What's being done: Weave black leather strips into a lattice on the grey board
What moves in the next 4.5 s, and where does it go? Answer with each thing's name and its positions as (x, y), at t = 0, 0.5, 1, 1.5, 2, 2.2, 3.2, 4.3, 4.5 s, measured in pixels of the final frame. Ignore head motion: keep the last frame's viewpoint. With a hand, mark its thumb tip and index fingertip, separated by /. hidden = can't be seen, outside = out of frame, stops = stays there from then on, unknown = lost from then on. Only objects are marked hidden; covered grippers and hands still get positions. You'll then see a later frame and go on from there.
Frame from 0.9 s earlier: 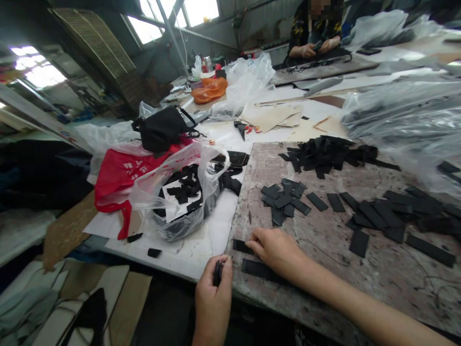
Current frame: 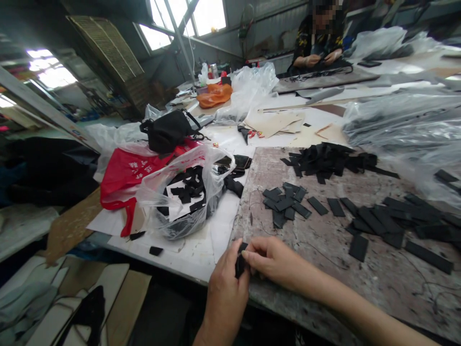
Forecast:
small stack of black leather strips: (239, 264) (241, 267) (235, 281) (236, 271) (235, 270) (235, 271) hidden hidden (235, 276)
black leather strip: (242, 256) (249, 256) (258, 260) (266, 256) (263, 256) stops
left hand: (240, 261)/(241, 240) (249, 263)/(248, 244) (248, 266)/(254, 259) (241, 258)/(241, 246) (239, 258)/(240, 248) (239, 258)/(241, 249) (235, 256)/(239, 241) (236, 255)/(238, 239) (236, 241)/(250, 241)
right hand: (245, 254)/(250, 268) (259, 249)/(264, 259) (260, 249)/(269, 267) (270, 250)/(273, 254) (268, 250)/(271, 251) (263, 247)/(262, 249) (266, 256)/(263, 255) (270, 251)/(267, 254) (268, 248)/(266, 253)

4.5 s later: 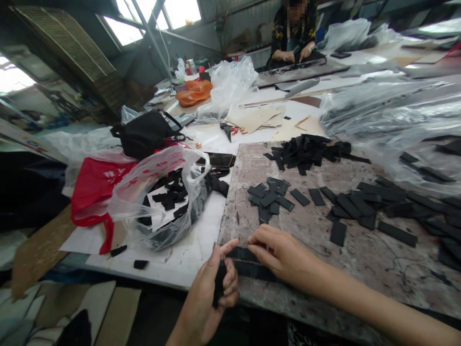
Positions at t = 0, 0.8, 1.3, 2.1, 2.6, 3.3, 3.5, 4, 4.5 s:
small stack of black leather strips: (220, 282) (266, 298) (250, 286) (257, 296) (261, 297) (257, 294) (258, 287) (282, 298) (274, 278)
black leather strip: hidden (268, 274) (278, 261) (271, 257) (272, 258) (269, 258) (270, 259) stops
black leather strip: hidden hidden hidden hidden hidden hidden hidden (296, 284) (302, 262)
left hand: (218, 245)/(235, 242) (271, 269)/(281, 293) (260, 278)/(268, 302) (266, 291)/(274, 311) (272, 294)/(278, 303) (266, 289)/(272, 296) (268, 283)/(271, 281) (305, 288)/(297, 304) (280, 283)/(277, 266)
right hand: (252, 247)/(250, 253) (276, 265)/(278, 272) (282, 252)/(289, 259) (284, 250)/(291, 260) (284, 253)/(291, 260) (276, 251)/(274, 256) (277, 254)/(276, 260) (305, 282)/(317, 288) (310, 259)/(318, 269)

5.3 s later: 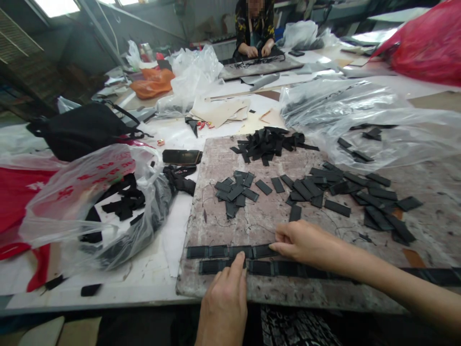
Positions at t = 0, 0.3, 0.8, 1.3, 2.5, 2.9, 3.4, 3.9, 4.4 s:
small stack of black leather strips: hidden hidden (271, 273) (260, 262) (266, 254) (268, 251) (313, 215) (262, 253) (270, 291)
black leather strip: hidden hidden hidden (302, 252) (292, 252) stops
black leather strip: hidden hidden hidden hidden hidden hidden (327, 189) (323, 245) (312, 252)
black leather strip: hidden hidden hidden hidden hidden hidden hidden (273, 248) (282, 286)
left hand: (241, 273)/(242, 253) (233, 257)/(240, 250) (246, 241)/(266, 232) (266, 254)/(268, 239) (259, 255)/(263, 238) (280, 243)/(277, 230) (300, 188)/(319, 189) (258, 228)/(267, 229) (266, 260)/(275, 262)
right hand: (277, 246)/(285, 250) (276, 245)/(278, 246) (272, 294)/(285, 292) (307, 244)/(320, 259) (300, 209)/(301, 185) (311, 174)/(303, 172) (336, 186)/(322, 203) (328, 238)/(329, 248) (314, 248)/(314, 250)

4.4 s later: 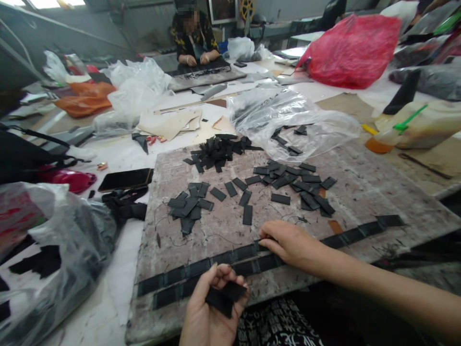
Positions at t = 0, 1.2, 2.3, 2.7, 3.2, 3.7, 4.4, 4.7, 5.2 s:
small stack of black leather strips: (219, 302) (258, 273) (272, 273) (272, 282) (282, 283) (289, 281) (287, 286) stops
black leather strip: (264, 245) (294, 240) stops
black leather strip: (234, 291) (274, 269) (314, 233) stops
black leather strip: (281, 199) (281, 199) (281, 199) (291, 207) (312, 233) hidden hidden hidden hidden
black leather strip: hidden hidden hidden hidden hidden hidden (342, 179) (339, 174) (352, 194)
left hand: (219, 270)/(222, 270) (251, 247)/(260, 244) (256, 237)/(275, 250) (261, 245)/(276, 260) (274, 244)/(283, 261) (283, 241)/(291, 262) (284, 249)/(288, 266) (288, 252)/(290, 268) (289, 252)/(289, 266)
right hand: (264, 241)/(264, 244) (277, 295)/(273, 273) (291, 216)/(291, 214) (302, 205)/(294, 208) (313, 227)/(313, 232) (312, 210)/(305, 200) (348, 175)/(345, 186) (346, 171)/(343, 179) (363, 191)/(361, 193)

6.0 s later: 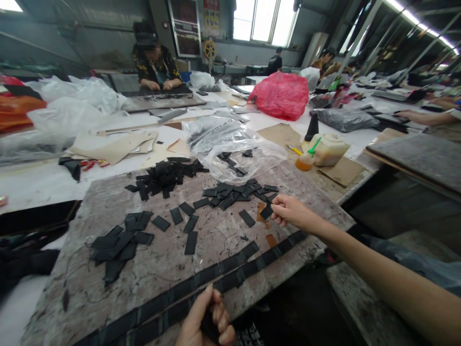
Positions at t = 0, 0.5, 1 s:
black leather strip: (267, 211) (262, 236) (264, 235)
right hand: (272, 209)/(271, 209) (270, 232)/(271, 233) (279, 233)/(267, 235)

